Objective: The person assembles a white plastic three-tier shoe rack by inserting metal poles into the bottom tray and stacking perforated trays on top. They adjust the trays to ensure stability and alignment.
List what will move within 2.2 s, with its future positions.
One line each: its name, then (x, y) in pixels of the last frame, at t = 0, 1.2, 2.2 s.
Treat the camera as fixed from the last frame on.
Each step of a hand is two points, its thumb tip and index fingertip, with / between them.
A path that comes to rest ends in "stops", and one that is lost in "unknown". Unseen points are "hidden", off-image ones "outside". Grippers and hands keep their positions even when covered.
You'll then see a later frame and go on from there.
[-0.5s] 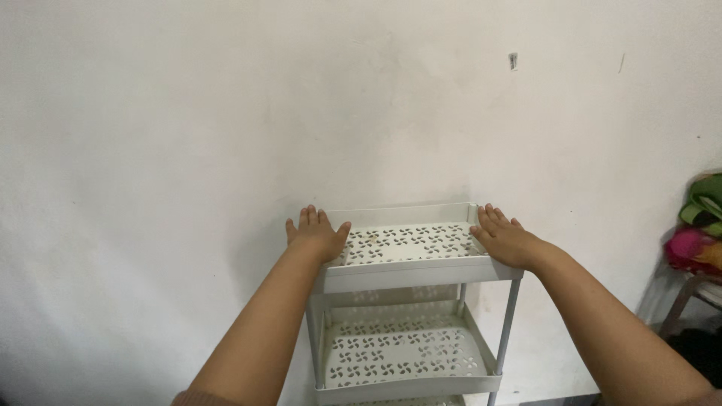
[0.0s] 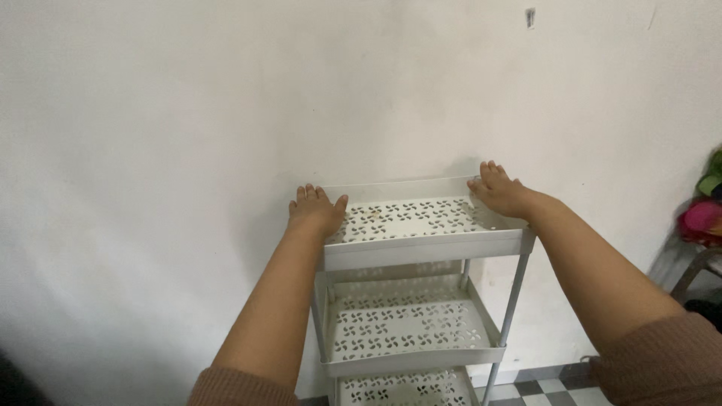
left hand: (342, 196)/(316, 185) (334, 200)/(313, 190) (435, 201)/(414, 192)
right hand: (471, 184)/(484, 164) (463, 198)/(477, 182) (493, 201)/(501, 193)

